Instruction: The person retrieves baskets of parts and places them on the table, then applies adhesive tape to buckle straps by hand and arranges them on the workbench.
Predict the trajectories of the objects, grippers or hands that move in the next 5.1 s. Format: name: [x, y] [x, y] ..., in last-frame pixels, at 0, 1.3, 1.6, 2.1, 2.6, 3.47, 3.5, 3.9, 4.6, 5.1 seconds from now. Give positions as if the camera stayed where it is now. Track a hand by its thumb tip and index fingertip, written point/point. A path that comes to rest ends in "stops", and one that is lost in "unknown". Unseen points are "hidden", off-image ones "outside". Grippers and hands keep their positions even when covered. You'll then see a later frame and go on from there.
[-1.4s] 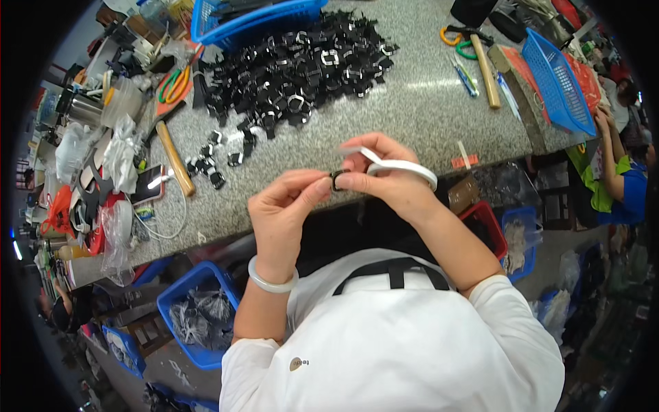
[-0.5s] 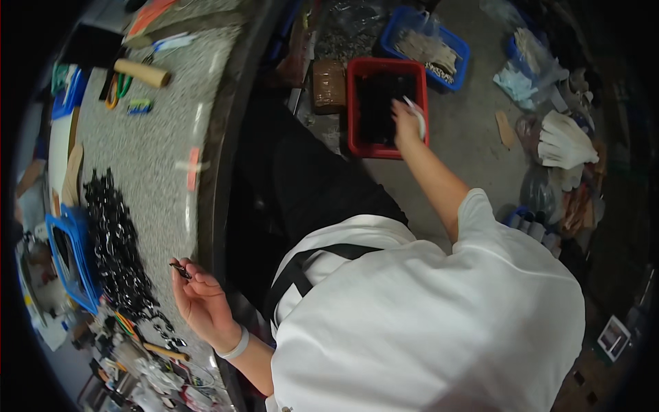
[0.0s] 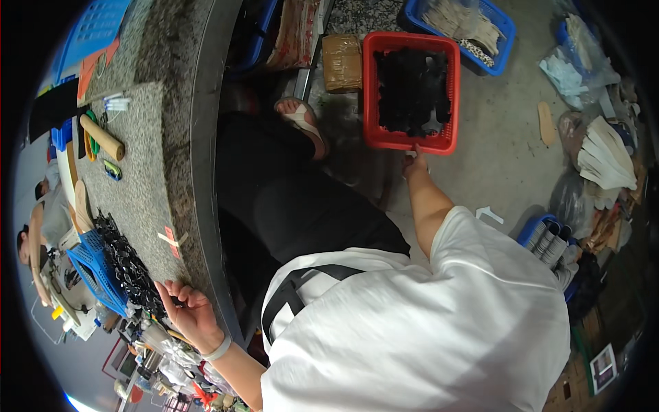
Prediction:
red plastic basket of black parts: [411, 93] [457, 162] [134, 312] [58, 272] [45, 219] [65, 198] stops
red plastic basket of black parts: hidden [333, 199] [333, 199] [333, 199] [333, 199] [333, 199] [333, 199] [333, 199] [407, 91] [410, 87]
white adhesive tape roll: [412, 157] hidden hidden hidden [58, 176] [209, 293] [233, 292] [427, 144] [425, 149] [424, 152]
black strap with metal buckle: [177, 301] hidden hidden hidden [198, 320] [227, 334] [241, 336] hidden hidden hidden
left hand: [157, 287]/[166, 288] [283, 346]/[254, 285] [238, 403]/[166, 370] [143, 365]/[118, 345] [186, 314]/[173, 308] [226, 308]/[185, 307] [251, 311]/[198, 314] [332, 247]/[337, 230] [228, 207]/[222, 199] [231, 205]/[222, 200]
right hand: [414, 143]/[412, 151] [553, 281]/[573, 249] outside/[431, 395] [53, 247]/[48, 237] [37, 195]/[38, 190] [186, 246]/[144, 263] [207, 248]/[163, 262] [409, 113]/[424, 101] [419, 133]/[411, 144] [410, 132]/[412, 132]

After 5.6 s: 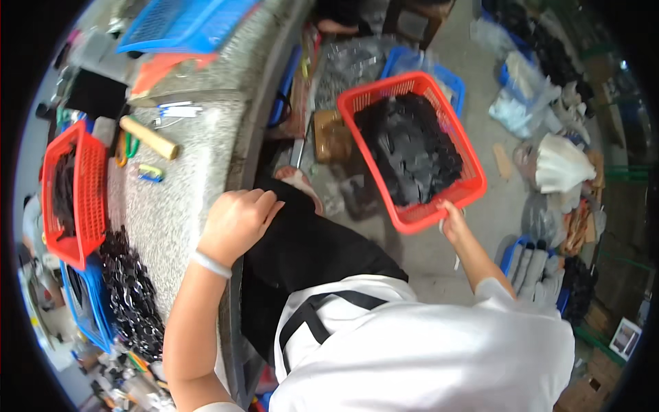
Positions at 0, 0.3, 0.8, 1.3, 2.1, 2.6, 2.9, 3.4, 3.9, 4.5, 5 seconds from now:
red plastic basket of black parts: [412, 150] [440, 166] [102, 375] [43, 266] [45, 291] [45, 291] [45, 291] [45, 291] [45, 291] hidden hidden
white adhesive tape roll: [447, 225] [408, 222] [256, 212] [73, 197] [105, 278] [183, 359] [183, 352] [209, 348] [213, 347] [211, 347] [197, 343]
left hand: [277, 206]/[266, 208] [318, 230]/[304, 228] [290, 288]/[279, 271] [278, 280]/[271, 271] [207, 368]/[182, 372] [228, 359]/[210, 352] outside outside outside/[191, 395] [166, 361]/[167, 329] [180, 354]/[181, 346]
right hand: [441, 205]/[445, 197] [508, 238]/[504, 222] [208, 366]/[188, 312] [47, 206]/[54, 206] [131, 295]/[80, 290] [179, 358]/[129, 356] [173, 355]/[125, 323] [199, 345]/[158, 333] [198, 350]/[167, 330] [191, 342]/[167, 346] [185, 350]/[164, 333]

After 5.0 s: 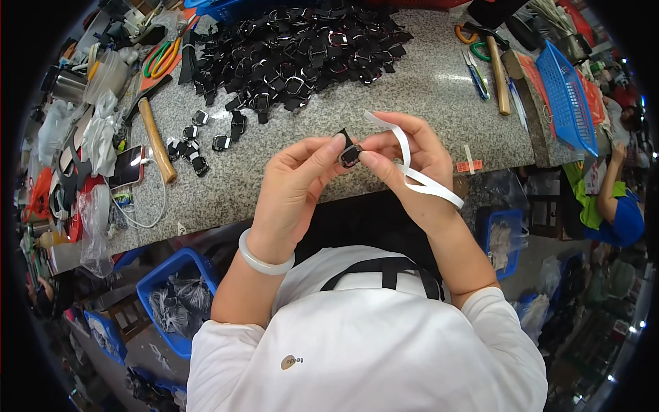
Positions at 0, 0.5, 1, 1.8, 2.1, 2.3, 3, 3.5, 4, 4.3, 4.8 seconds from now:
white adhesive tape roll: [428, 187] [421, 179] [421, 182] [421, 184] [421, 184] [416, 184] [433, 188] [424, 188] [417, 208] [400, 230] [423, 216]
black strap with metal buckle: [349, 151] [352, 158] [354, 164] [359, 163] [360, 164] [360, 164] [342, 167] [337, 177] [330, 184] [314, 181] [307, 188]
left hand: [333, 144]/[344, 143] [339, 161]/[337, 146] [340, 169]/[332, 148] [343, 171]/[348, 158] [343, 171]/[348, 158] [343, 173]/[347, 161] [326, 171]/[327, 157] [329, 182]/[327, 170] [328, 188]/[325, 178] [309, 182]/[302, 174] [302, 196]/[295, 187]
right hand: [368, 159]/[377, 117] [360, 173]/[362, 125] [361, 172]/[368, 130] [366, 172]/[376, 135] [367, 174]/[376, 138] [369, 173]/[374, 139] [374, 169]/[373, 139] [348, 174]/[350, 163] [338, 182]/[342, 168] [313, 233]/[331, 144] [336, 226]/[376, 107]

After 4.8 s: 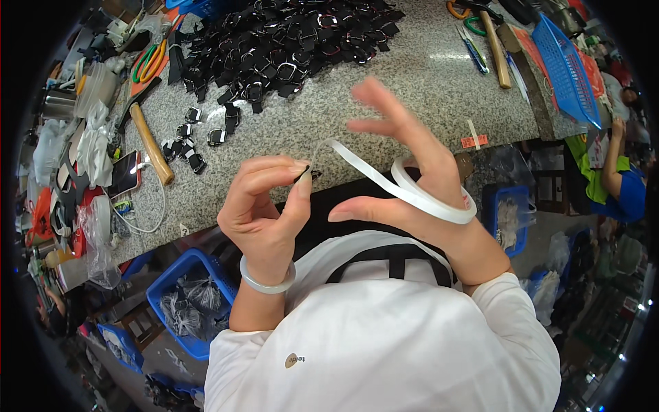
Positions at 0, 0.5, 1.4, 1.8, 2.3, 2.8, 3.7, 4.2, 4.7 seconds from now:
white adhesive tape roll: [435, 194] [432, 171] [423, 177] [427, 171] [419, 172] [465, 133] [429, 161] [423, 162] [421, 167]
black strap with metal buckle: [308, 174] [318, 199] [337, 182] [340, 180] [329, 174] hidden hidden [197, 131] [197, 131]
black strap with metal buckle: hidden hidden hidden hidden hidden hidden [286, 106] [347, 136] [342, 148]
left hand: [304, 183]/[295, 173] [311, 196]/[304, 186] [329, 187]/[328, 167] [325, 179]/[324, 162] [335, 175]/[330, 156] [239, 163]/[240, 159] [269, 98]/[262, 87] [327, 134]/[320, 119] [324, 150]/[319, 146]
right hand: [342, 212]/[375, 82] [354, 185]/[359, 161] [339, 173]/[354, 159] [347, 161]/[349, 148] [341, 158]/[342, 147] [413, 96]/[412, 92] [374, 135]/[379, 108] [360, 143]/[368, 104] [355, 153]/[365, 114]

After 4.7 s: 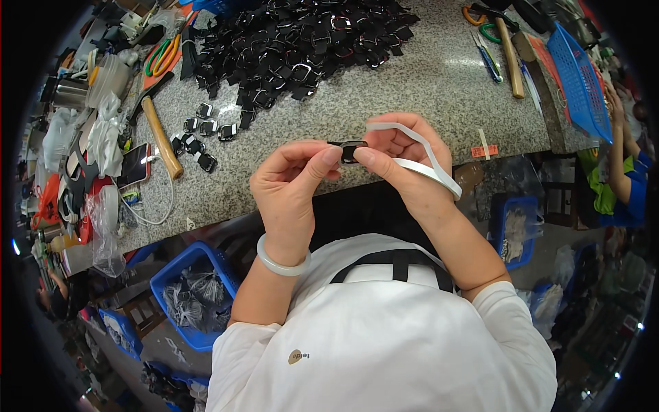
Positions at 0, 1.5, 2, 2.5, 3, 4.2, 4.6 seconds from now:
black strap with metal buckle: [350, 152] [334, 161] [331, 164] [327, 182] [334, 208] [340, 183] [335, 174]
left hand: [331, 154]/[327, 149] [327, 164]/[322, 156] [330, 174]/[326, 163] [319, 187]/[312, 177] [325, 205]/[320, 188] [319, 163]/[325, 160] [321, 177]/[322, 169]
right hand: [363, 159]/[374, 120] [354, 164]/[346, 149] [346, 160]/[340, 149] [346, 149]/[363, 98] [339, 187]/[345, 170] [345, 166]/[351, 151] [351, 166]/[356, 158]

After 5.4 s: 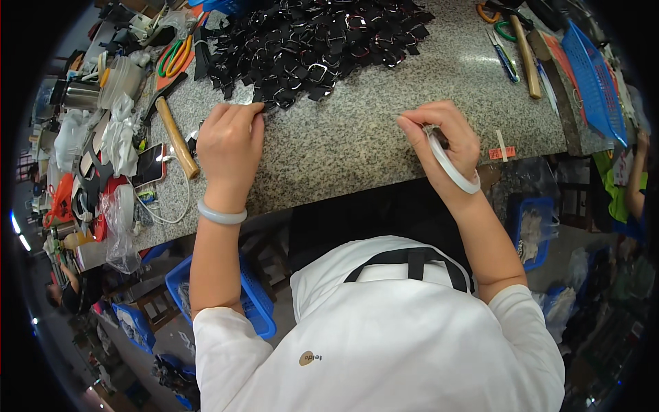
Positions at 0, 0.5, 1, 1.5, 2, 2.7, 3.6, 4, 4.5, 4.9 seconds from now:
white adhesive tape roll: [453, 165] [441, 171] [430, 178] [435, 182] [435, 188] [432, 181] [449, 173] [444, 175] [431, 202] [430, 184]
black strap with metal buckle: [272, 155] [226, 146] stops
black strap with metal buckle: [268, 106] [333, 132] [374, 162] [359, 181] [355, 178] [365, 157] [355, 169] [361, 178] [350, 195] [355, 216]
left hand: [257, 115]/[260, 103] [320, 149]/[323, 139] [347, 183]/[361, 172] [339, 191]/[343, 176] [340, 184]/[336, 174] [353, 171]/[354, 156] [346, 176]/[344, 164] [353, 185]/[350, 172] [343, 195]/[336, 189] [348, 209]/[341, 194]
right hand: [405, 123]/[412, 118] [372, 151]/[379, 112] [393, 147]/[371, 141] [380, 177]/[369, 153] [371, 179]/[379, 151] [376, 166]/[392, 139] [374, 167]/[372, 152] [369, 168]/[368, 157] [374, 155]/[377, 120] [363, 190]/[367, 176]

